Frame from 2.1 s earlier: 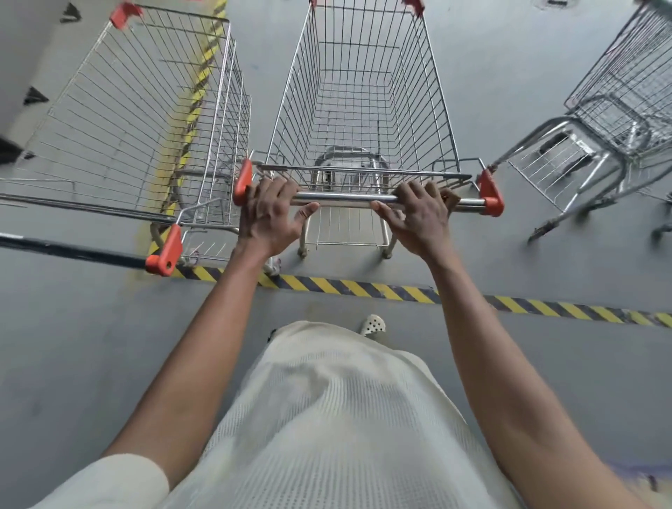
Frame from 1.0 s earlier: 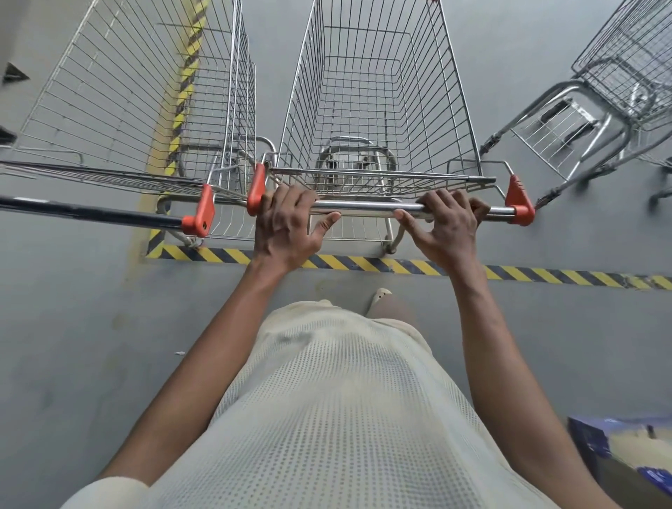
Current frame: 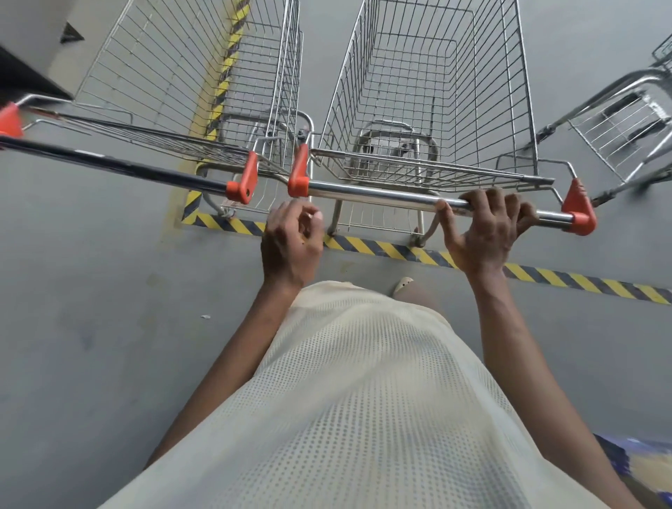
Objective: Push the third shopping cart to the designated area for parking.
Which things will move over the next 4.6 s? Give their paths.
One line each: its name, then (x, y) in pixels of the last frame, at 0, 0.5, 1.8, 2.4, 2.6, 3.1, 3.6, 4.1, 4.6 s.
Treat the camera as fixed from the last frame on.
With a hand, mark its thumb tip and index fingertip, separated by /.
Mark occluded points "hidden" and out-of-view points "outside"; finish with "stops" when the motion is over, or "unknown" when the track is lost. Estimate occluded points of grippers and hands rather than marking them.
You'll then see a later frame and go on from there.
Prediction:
wire shopping cart with chrome handle: (415, 94) (414, 101) outside outside outside outside (459, 9) (429, 59) (403, 86)
left hand: (316, 215)/(315, 219) (357, 188)/(349, 190) outside outside outside outside/(377, 17) (380, 110)/(357, 122) (363, 161)/(339, 162) (346, 187)/(326, 182)
right hand: (445, 199)/(466, 208) (443, 199)/(465, 208) outside outside outside (466, 11)/(487, 27) (455, 120)/(476, 136) (439, 174)/(467, 185) (421, 202)/(452, 212)

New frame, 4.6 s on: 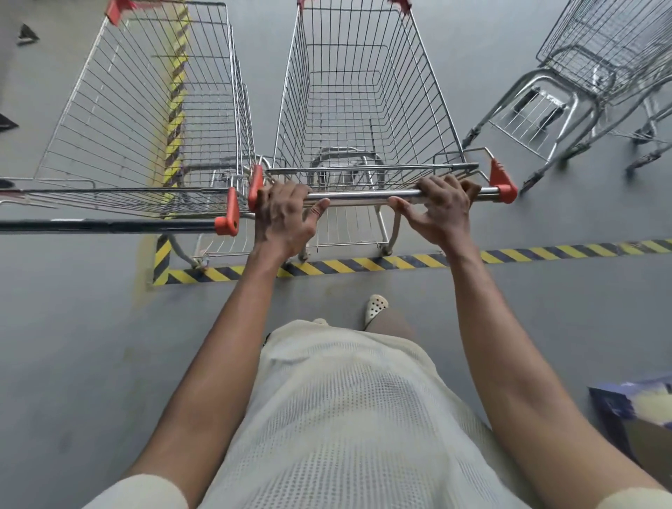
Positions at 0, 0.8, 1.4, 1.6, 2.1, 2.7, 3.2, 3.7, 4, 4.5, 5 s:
wire shopping cart with black handle: (158, 115) (158, 115) (158, 116) (158, 115) (164, 106) (164, 105) (157, 102) stops
left hand: (324, 200)/(304, 201) (320, 209)/(303, 205) (198, 189)/(211, 199) (195, 187)/(202, 214) (206, 177)/(206, 194) (202, 179)/(201, 197) (225, 169)/(216, 170) (276, 178)/(262, 185) (324, 192)/(315, 178) (362, 196)/(352, 193) (365, 198)/(355, 187)

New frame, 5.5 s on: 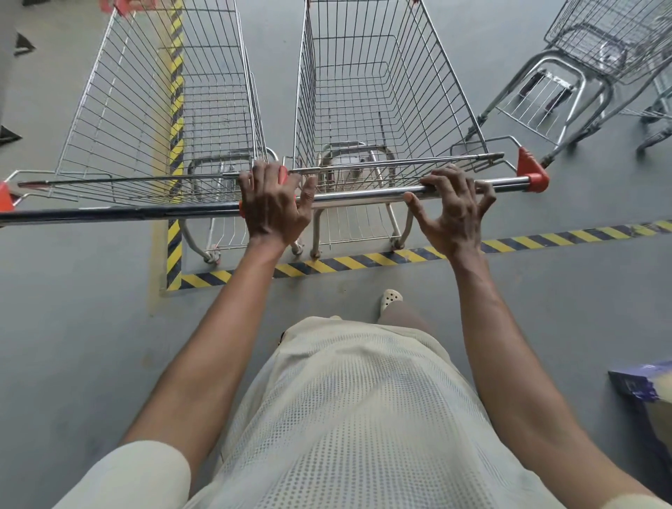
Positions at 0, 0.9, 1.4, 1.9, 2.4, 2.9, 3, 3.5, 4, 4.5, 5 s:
wire shopping cart with worn label on handle: (607, 32) (607, 32) (607, 32) (607, 32) (607, 32) (607, 32) (607, 32) outside outside outside outside
left hand: (308, 177)/(290, 184) (383, 190)/(373, 174) (418, 197)/(407, 180) (588, 181)/(584, 164) outside outside outside outside outside outside outside/(590, 2)
right hand: (410, 192)/(423, 185) (423, 188)/(438, 175) (449, 192)/(462, 179) (600, 205)/(615, 199) outside outside outside outside outside outside outside

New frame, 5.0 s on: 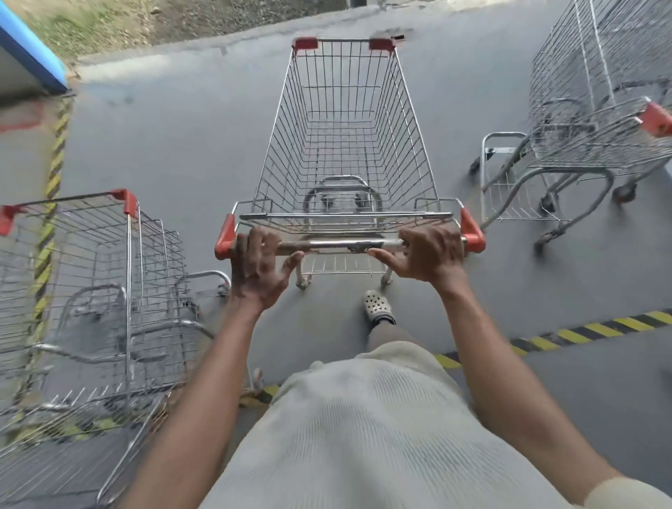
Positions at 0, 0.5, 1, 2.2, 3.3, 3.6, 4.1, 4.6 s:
wire shopping cart with worn label on handle: (344, 147) (318, 135) (314, 51) (266, 104) (264, 213) (266, 241) (269, 271) (270, 278)
left hand: (296, 251)/(273, 248) (271, 237)/(248, 239) (269, 90)/(249, 93) (203, 176)/(190, 184) (212, 396)/(195, 386) (213, 457)/(191, 434) outside outside
right hand: (373, 245)/(415, 252) (342, 227)/(381, 229) (324, 78)/(358, 90) (266, 170)/(311, 172) (292, 377)/(346, 352) (301, 423)/(357, 408) (339, 450)/(352, 462) (349, 471)/(356, 487)

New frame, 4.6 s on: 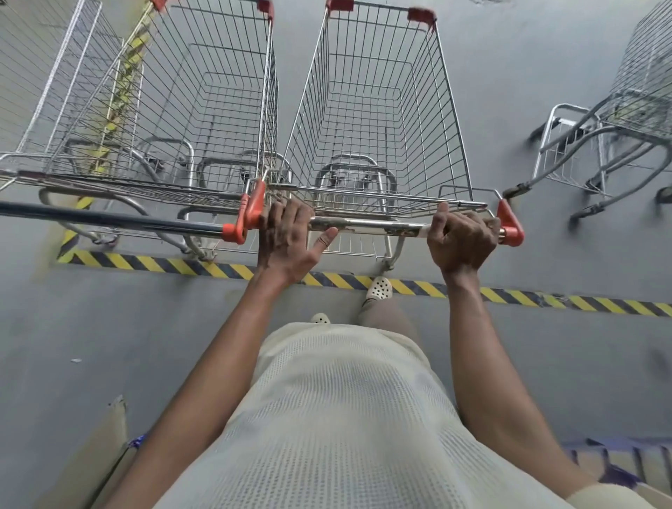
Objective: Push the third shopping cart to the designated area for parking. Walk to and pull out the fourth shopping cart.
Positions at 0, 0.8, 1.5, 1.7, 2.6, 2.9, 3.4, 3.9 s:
wire shopping cart with worn label on handle: (368, 121) (367, 127) (366, 123) (366, 122) (368, 126) (367, 129) (385, 152) (385, 152)
left hand: (333, 228)/(306, 221) (245, 242)/(270, 231) (231, 231)/(254, 213) (230, 232)/(255, 211) (359, 228)/(345, 234) (376, 228)/(360, 230) (514, 227)/(494, 220) outside
right hand: (452, 204)/(447, 230) (454, 216)/(446, 240) (456, 221)/(448, 244) (454, 222)/(445, 245) (450, 219)/(446, 235) (454, 217)/(449, 231) (545, 243)/(550, 232) outside

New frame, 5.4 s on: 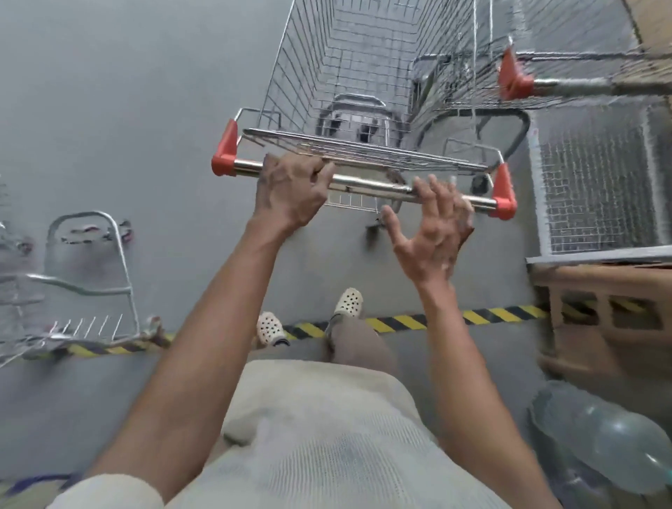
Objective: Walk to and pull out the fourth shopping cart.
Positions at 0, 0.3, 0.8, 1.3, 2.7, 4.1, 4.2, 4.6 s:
wire shopping cart with shiny steel handle: (378, 73) (352, 88) (301, 126) (247, 126) outside (121, 133) (118, 143) (123, 182)
left hand: (328, 162)/(312, 189) (304, 212)/(290, 235) (176, 350)/(139, 347) (91, 346)/(43, 349) outside outside outside outside
right hand: (388, 206)/(417, 185) (346, 233)/(372, 221) (228, 351)/(282, 348) (140, 342)/(196, 332) outside outside/(43, 371) outside/(39, 399) outside/(12, 484)

